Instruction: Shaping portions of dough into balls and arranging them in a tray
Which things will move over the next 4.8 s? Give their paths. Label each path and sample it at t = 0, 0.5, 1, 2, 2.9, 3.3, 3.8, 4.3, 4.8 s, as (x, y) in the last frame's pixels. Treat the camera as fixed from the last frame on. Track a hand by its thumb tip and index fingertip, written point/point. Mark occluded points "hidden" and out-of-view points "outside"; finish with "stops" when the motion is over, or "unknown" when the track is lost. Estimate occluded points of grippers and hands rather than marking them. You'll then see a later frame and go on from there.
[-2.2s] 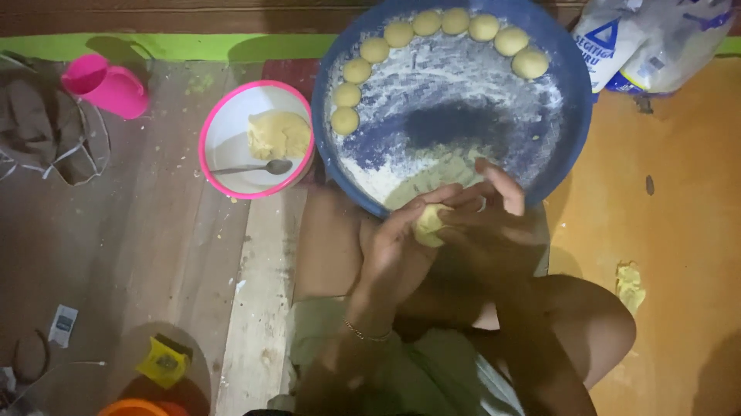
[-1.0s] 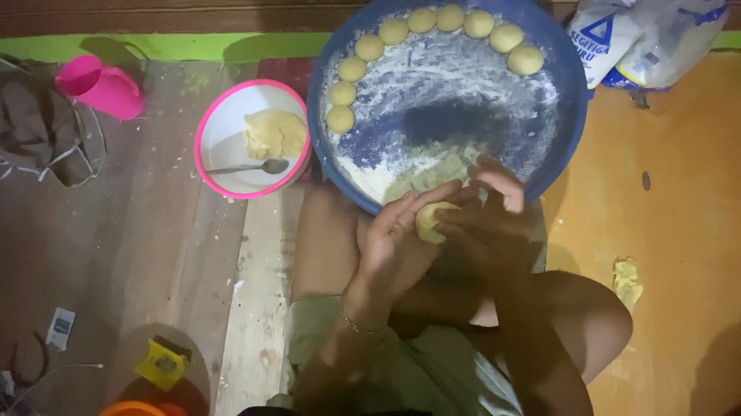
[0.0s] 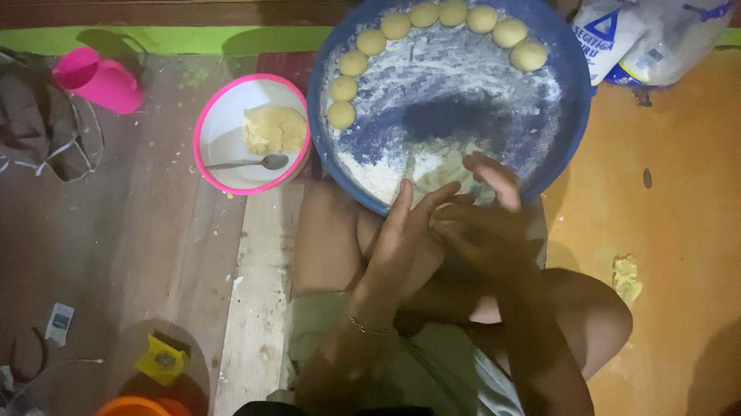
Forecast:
yellow dough portion: (441, 221) (442, 226) (447, 223) (442, 227) (443, 226) (441, 223) (453, 201) (446, 219) (456, 216)
left hand: (403, 184)/(457, 184) (397, 187)/(452, 182) (395, 189)/(454, 174) (392, 185)/(458, 184) (427, 204)/(460, 180) (418, 196)/(453, 163) (443, 209)/(437, 178) (448, 217)/(441, 198) (438, 206)/(447, 188)
right hand: (429, 223)/(443, 199) (425, 230)/(433, 212) (432, 228)/(439, 217) (442, 231)/(445, 218) (454, 231)/(460, 218) (458, 234)/(459, 223) (483, 192)/(475, 172) (455, 214)/(458, 191) (466, 205)/(472, 199)

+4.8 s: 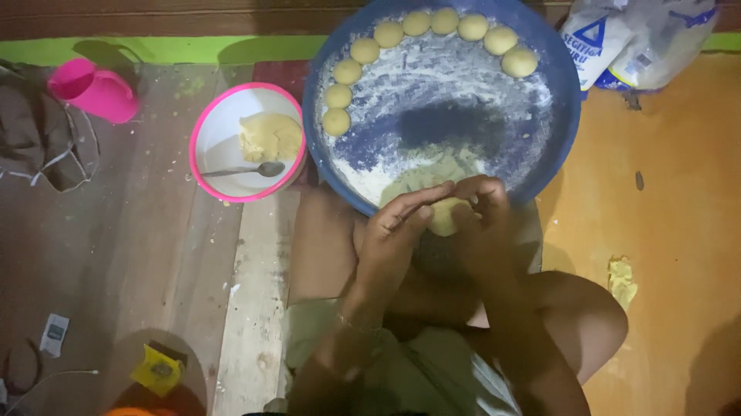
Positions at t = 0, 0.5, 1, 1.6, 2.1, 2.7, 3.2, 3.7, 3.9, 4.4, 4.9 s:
yellow dough portion: (447, 216) (442, 212) (438, 221) (436, 212) (440, 212) (395, 230) hidden hidden hidden hidden hidden
left hand: (428, 207)/(437, 188) (416, 199)/(433, 190) (418, 204)/(429, 197) (430, 213)/(428, 190) (427, 202)/(446, 185) (345, 171)/(408, 146) (378, 180)/(431, 129) (420, 158)/(449, 151) (391, 161)/(438, 152) (370, 165)/(440, 158) (403, 185)/(397, 175)
right hand: (457, 205)/(462, 200) (475, 201)/(456, 191) (464, 213)/(454, 202) (453, 210)/(451, 205) (445, 205)/(461, 166) (399, 274)/(393, 227) (386, 232)/(361, 199) (407, 220)/(383, 193) (449, 196)/(473, 163) (392, 164)/(476, 148) (461, 212)/(464, 176)

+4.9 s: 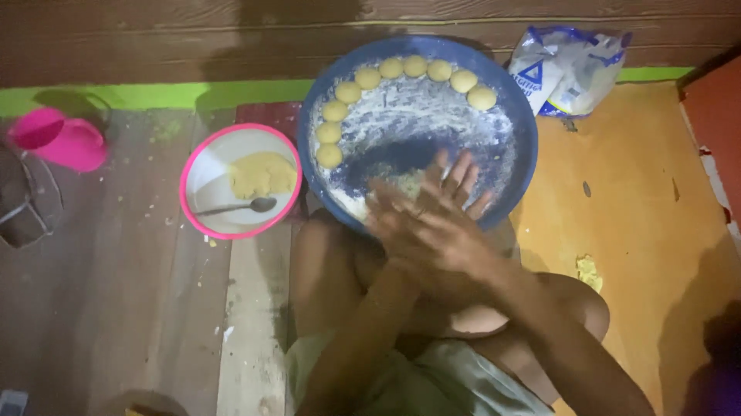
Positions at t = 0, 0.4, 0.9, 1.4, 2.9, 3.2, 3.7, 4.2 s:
left hand: (414, 199)/(431, 181) (441, 193)/(526, 143) (377, 229)/(362, 189) (430, 199)/(402, 206) (485, 169)/(547, 171) (480, 167)/(573, 168) (432, 208)/(457, 174) (431, 222)/(452, 184)
right hand: (462, 220)/(463, 188) (369, 265)/(367, 220) (451, 238)/(470, 188) (403, 189)/(476, 178) (366, 222)/(380, 176) (382, 230)/(375, 183) (389, 185)/(486, 166) (406, 201)/(482, 179)

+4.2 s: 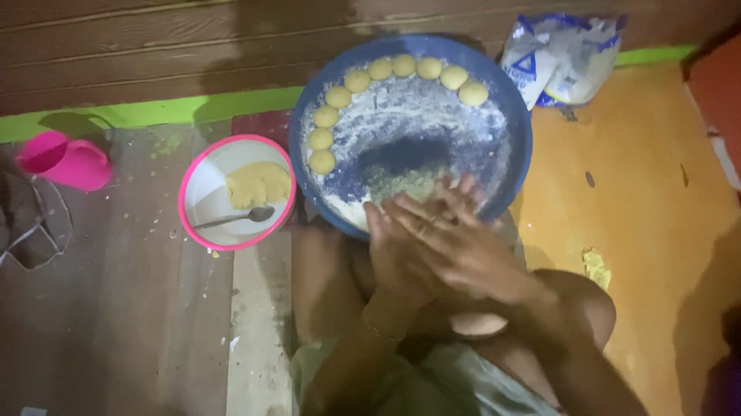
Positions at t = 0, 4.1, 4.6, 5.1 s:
left hand: (416, 224)/(427, 187) (385, 187)/(473, 161) (405, 195)/(443, 164) (381, 195)/(454, 168)
right hand: (386, 204)/(462, 178) (379, 207)/(425, 169) (377, 223)/(384, 188) (383, 227)/(407, 180)

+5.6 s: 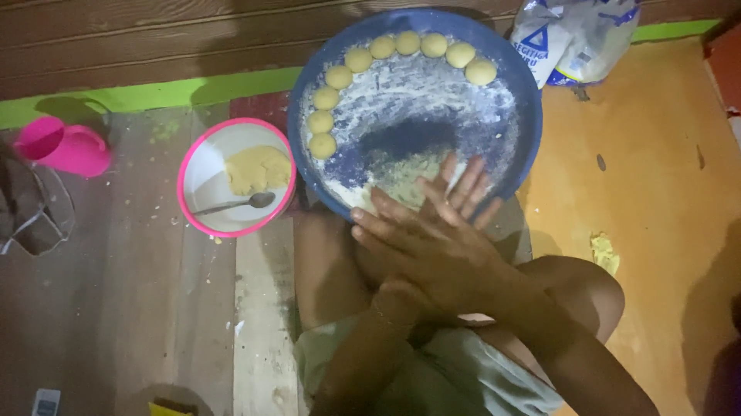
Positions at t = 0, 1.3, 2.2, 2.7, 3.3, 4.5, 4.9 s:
yellow dough portion: hidden (416, 237) (427, 244) (414, 236) (426, 243) (448, 253) (446, 251)
left hand: (387, 206)/(429, 146) (353, 186)/(432, 148) (369, 184)/(454, 155) (347, 183)/(435, 150) (371, 181)/(457, 164) (394, 192)/(472, 179) (393, 195)/(465, 181)
right hand: (390, 278)/(364, 225) (503, 233)/(470, 175) (493, 246)/(432, 218) (489, 248)/(440, 207) (511, 240)/(485, 180) (498, 224)/(450, 223) (495, 233)/(437, 220)

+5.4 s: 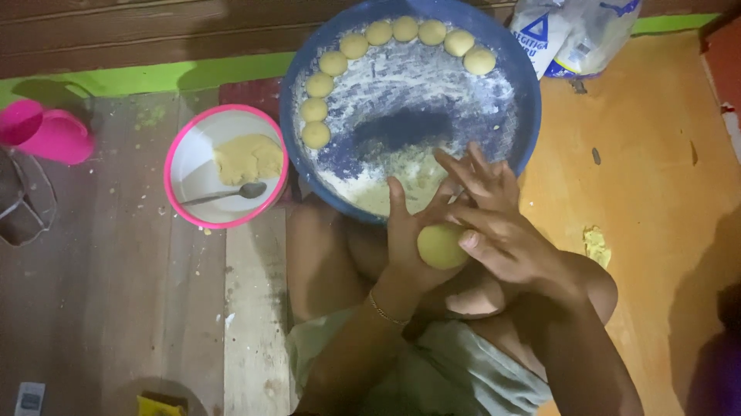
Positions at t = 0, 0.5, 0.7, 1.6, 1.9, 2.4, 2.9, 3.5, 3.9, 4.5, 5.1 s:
yellow dough portion: (441, 245) (436, 243) (436, 245) (431, 239) (426, 245) (424, 237) (421, 236) (427, 240) (429, 245) (436, 247) (451, 250)
left hand: (381, 183)/(463, 167) (384, 177)/(457, 159) (385, 179)/(455, 162) (378, 183)/(446, 164) (370, 177)/(451, 155) (360, 181)/(439, 145) (349, 188)/(427, 140) (350, 197)/(424, 147) (361, 192)/(437, 148) (374, 186)/(455, 157) (401, 194)/(463, 186)
right hand: (467, 242)/(441, 228) (454, 234)/(425, 212) (447, 238)/(418, 212) (420, 250)/(399, 241) (478, 226)/(437, 207) (437, 237)/(432, 208) (456, 268)/(454, 212) (448, 238)/(467, 207) (486, 271)/(479, 207) (463, 248)/(513, 192) (445, 275)/(422, 236)

